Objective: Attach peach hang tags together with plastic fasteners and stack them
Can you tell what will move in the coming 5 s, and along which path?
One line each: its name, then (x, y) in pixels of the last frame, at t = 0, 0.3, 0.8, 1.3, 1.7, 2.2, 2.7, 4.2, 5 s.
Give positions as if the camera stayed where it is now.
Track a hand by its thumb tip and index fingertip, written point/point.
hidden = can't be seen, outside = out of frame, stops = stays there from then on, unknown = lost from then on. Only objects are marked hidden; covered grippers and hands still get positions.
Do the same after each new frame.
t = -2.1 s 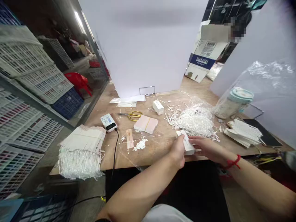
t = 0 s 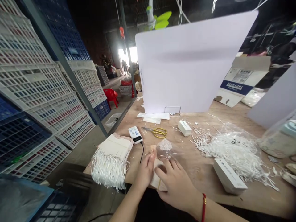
main stack of peach hang tags: (158, 175) (159, 173) (161, 173) (164, 176) stops
yellow-handled scissors: (155, 131) (155, 131) (155, 131) (155, 131) (155, 131) (155, 131) (155, 131) hidden (173, 139)
thin yellow rubber band: (160, 183) (163, 180) (167, 177) (172, 173) (176, 175) hidden hidden hidden hidden
left hand: (153, 154)/(157, 159) (156, 155)/(158, 158) (159, 155)/(160, 160) stops
right hand: (160, 190)/(155, 172) (158, 193)/(159, 180) (162, 192)/(165, 192) (175, 192)/(174, 197) (181, 182)/(179, 186) (184, 180)/(184, 185) (189, 179)/(191, 184) unknown

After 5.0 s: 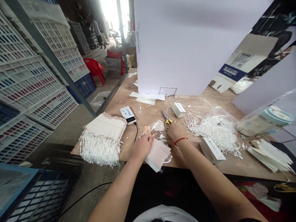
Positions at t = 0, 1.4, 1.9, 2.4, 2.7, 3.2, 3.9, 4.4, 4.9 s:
main stack of peach hang tags: (158, 154) (155, 151) (153, 153) (163, 164) (169, 163) (176, 160) (174, 163) (173, 165) (171, 151)
yellow-handled scissors: (167, 120) (170, 109) (169, 128) (205, 142) stops
left hand: (154, 134)/(152, 140) (153, 133)/(150, 137) (151, 134)/(150, 139) (166, 143)/(163, 148) (171, 140)/(167, 145) (188, 138)/(178, 140) (195, 117)/(188, 129) (198, 120)/(192, 130) (173, 147)/(159, 135)
right hand: (172, 125)/(173, 125) (175, 117)/(173, 113) (169, 129)/(168, 124) (170, 163)/(164, 148) (170, 166)/(163, 154) (176, 156)/(168, 149) (179, 157)/(166, 150) (176, 159)/(166, 153) (172, 150)/(167, 140)

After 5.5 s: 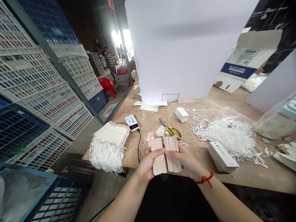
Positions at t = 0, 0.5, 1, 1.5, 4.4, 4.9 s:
main stack of peach hang tags: (166, 155) (174, 150) (176, 162) (177, 163) hidden hidden
thick stack of pale peach tags: (158, 156) (148, 150) (140, 128) (147, 121) stops
left hand: (166, 149)/(165, 144) (150, 141)/(152, 141) (148, 128)/(145, 125) (152, 122)/(149, 119) unknown
right hand: (165, 150)/(164, 145) (169, 145)/(167, 144) (172, 165)/(168, 156) (174, 168)/(165, 156) unknown

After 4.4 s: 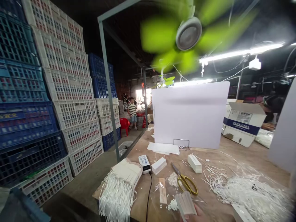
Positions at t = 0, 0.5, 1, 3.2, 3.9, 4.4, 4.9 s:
main stack of peach hang tags: hidden hidden (195, 217) (193, 216) outside outside (196, 219)
small stack of peach tags: hidden hidden hidden (161, 197) hidden hidden (143, 198)

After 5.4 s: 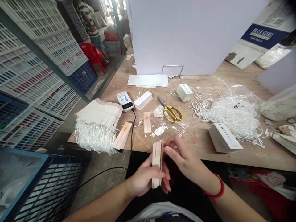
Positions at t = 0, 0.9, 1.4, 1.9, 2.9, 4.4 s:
main stack of peach hang tags: (157, 163) (147, 146) (150, 144) (150, 141) (151, 138) (157, 138)
left hand: (167, 175)/(170, 156) (154, 144)/(157, 141) (153, 138)/(160, 138) (154, 135)/(159, 137) (158, 133)/(158, 130) (164, 132)/(163, 129)
right hand: (164, 150)/(163, 148) (158, 134)/(154, 132) (162, 132)/(157, 128) (162, 131)/(158, 132) (165, 130)/(162, 129) (169, 136)/(165, 131)

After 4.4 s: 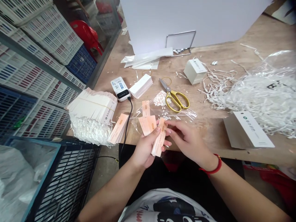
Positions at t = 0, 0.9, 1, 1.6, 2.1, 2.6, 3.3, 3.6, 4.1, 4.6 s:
main stack of peach hang tags: (154, 133) (151, 143) (151, 143) (151, 138) (151, 149) (146, 150) (156, 165) (155, 166) (154, 165) (153, 161)
thin stack of peach tags: hidden hidden hidden hidden hidden (201, 153) (204, 142) stops
left hand: (163, 127)/(163, 122) (153, 134)/(165, 136) (154, 134)/(165, 136) (153, 133)/(163, 132) (162, 140)/(168, 140) (150, 135)/(152, 145) (157, 146)/(169, 145) (158, 148)/(168, 146) (161, 153)/(164, 149) (163, 152)/(165, 144)
right hand: (169, 130)/(164, 124) (166, 141)/(163, 126) (167, 142)/(163, 126) (170, 125)/(170, 122) (157, 176)/(151, 132) (200, 153)/(184, 123) (166, 188)/(162, 145) (164, 188)/(159, 147) (161, 197)/(160, 145) (162, 182)/(155, 148)

